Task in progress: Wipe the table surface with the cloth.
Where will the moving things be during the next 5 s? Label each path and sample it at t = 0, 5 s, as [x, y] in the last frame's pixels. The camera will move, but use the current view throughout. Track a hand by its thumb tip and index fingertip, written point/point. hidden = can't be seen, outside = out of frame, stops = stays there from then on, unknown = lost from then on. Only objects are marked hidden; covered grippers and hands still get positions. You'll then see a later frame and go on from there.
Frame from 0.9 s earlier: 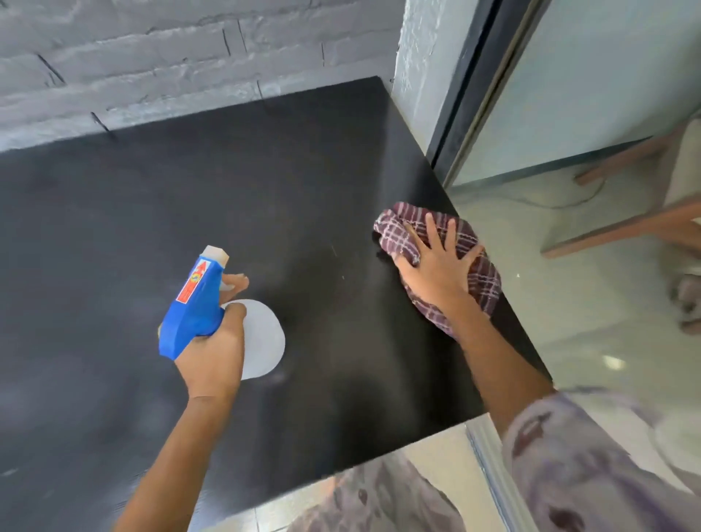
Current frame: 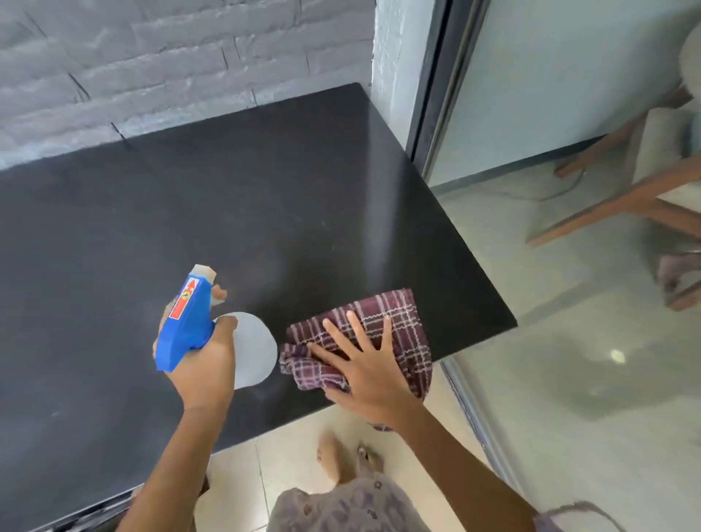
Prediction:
spray bottle with blue head: [216, 333] outside
maroon plaid cloth: [361, 349] [141, 339]
left hand: [228, 315]/[213, 302] outside
right hand: [318, 380]/[314, 341] [101, 371]/[96, 332]

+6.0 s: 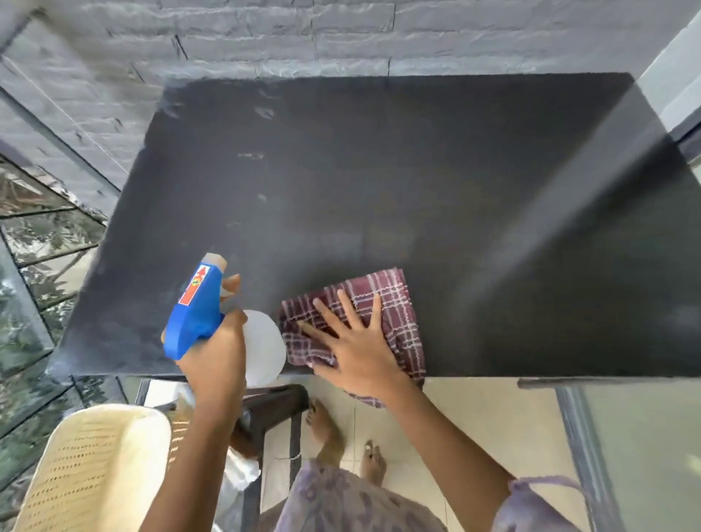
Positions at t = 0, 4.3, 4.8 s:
maroon plaid cloth: [356, 332] [199, 101] [220, 139]
right hand: [308, 358]/[304, 318] [160, 104]/[165, 87] [191, 156]/[181, 137]

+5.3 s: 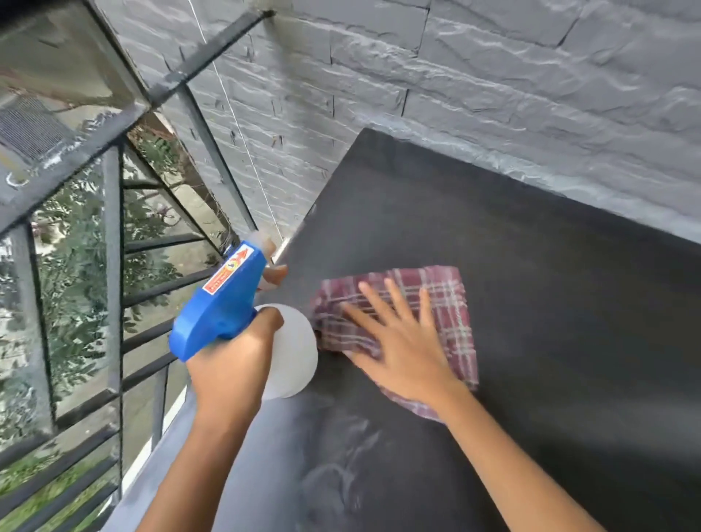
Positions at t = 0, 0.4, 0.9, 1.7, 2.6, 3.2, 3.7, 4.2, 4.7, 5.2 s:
spray bottle with blue head: [251, 328] [205, 386] [143, 473] outside outside outside outside outside hidden outside
maroon plaid cloth: [400, 332] [365, 240] [411, 317] [311, 455] [296, 480] outside outside outside outside outside
left hand: [263, 327]/[257, 320] [222, 374]/[203, 360] [154, 475]/[156, 423] outside outside outside outside unknown
right hand: [347, 348]/[345, 301] [306, 235]/[324, 207] [344, 311]/[365, 274] [225, 504]/[234, 430] outside/[200, 482] outside outside outside outside outside

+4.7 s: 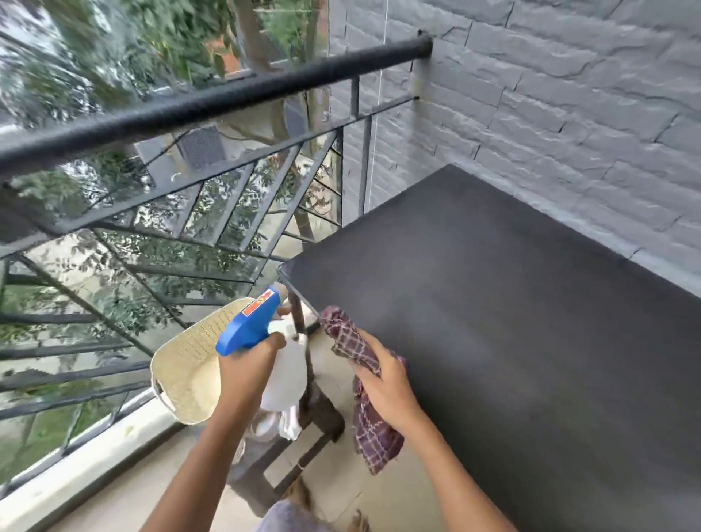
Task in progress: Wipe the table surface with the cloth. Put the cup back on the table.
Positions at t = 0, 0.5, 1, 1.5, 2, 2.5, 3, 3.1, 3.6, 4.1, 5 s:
spray bottle with blue head: [269, 347] [157, 342] [186, 356] [191, 365] stops
maroon plaid cloth: [367, 389] [246, 326] [254, 350] [247, 357] [253, 353] stops
clear faceted drinking glass: [221, 442] [221, 442] [221, 442] [221, 442] [221, 442] [219, 443] [192, 420] [187, 383] [366, 221] [614, 276] [583, 299]
clear diamond-patterned drinking glass: [262, 421] [262, 421] [262, 421] [262, 421] [262, 421] [258, 418] [254, 392] [264, 362] [491, 245] outside [693, 362]
left hand: [284, 337]/[265, 333] [169, 327]/[154, 317] [192, 338]/[182, 342] [203, 360]/[182, 354] [217, 432]/[189, 425] [240, 449]/[207, 425] [222, 436]/[171, 409] [223, 399]/[163, 368] [416, 239]/[350, 177] [669, 306]/[627, 242] [618, 318]/[592, 274]
right hand: [350, 363]/[353, 331] [236, 303]/[234, 289] [243, 337]/[257, 315] [229, 362]/[248, 325] [243, 418]/[257, 376] [247, 444]/[271, 395] [228, 420]/[263, 363] [235, 389]/[278, 326] [444, 257]/[554, 196] outside [667, 357]/outside

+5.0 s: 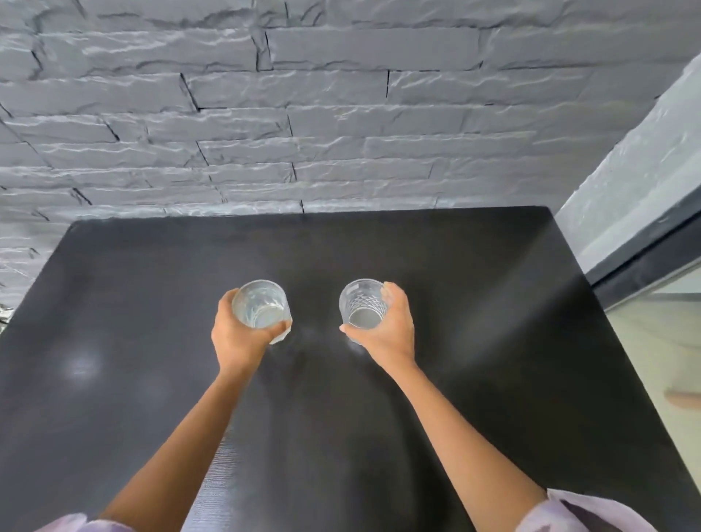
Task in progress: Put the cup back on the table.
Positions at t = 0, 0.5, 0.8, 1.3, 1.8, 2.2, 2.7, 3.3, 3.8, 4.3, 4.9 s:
wooden holder with white napkins: outside outside outside outside outside outside outside hidden [283, 414] [481, 294] [477, 293]
left hand: [287, 321]/[242, 291] [290, 322]/[236, 288] [273, 341]/[196, 302] outside outside outside outside unknown
right hand: [340, 328]/[381, 285] [337, 329]/[384, 278] [328, 340]/[369, 286] [125, 519]/[147, 458] outside outside outside outside [268, 400]/[306, 374] [446, 317]/[459, 302] [446, 314]/[459, 306]

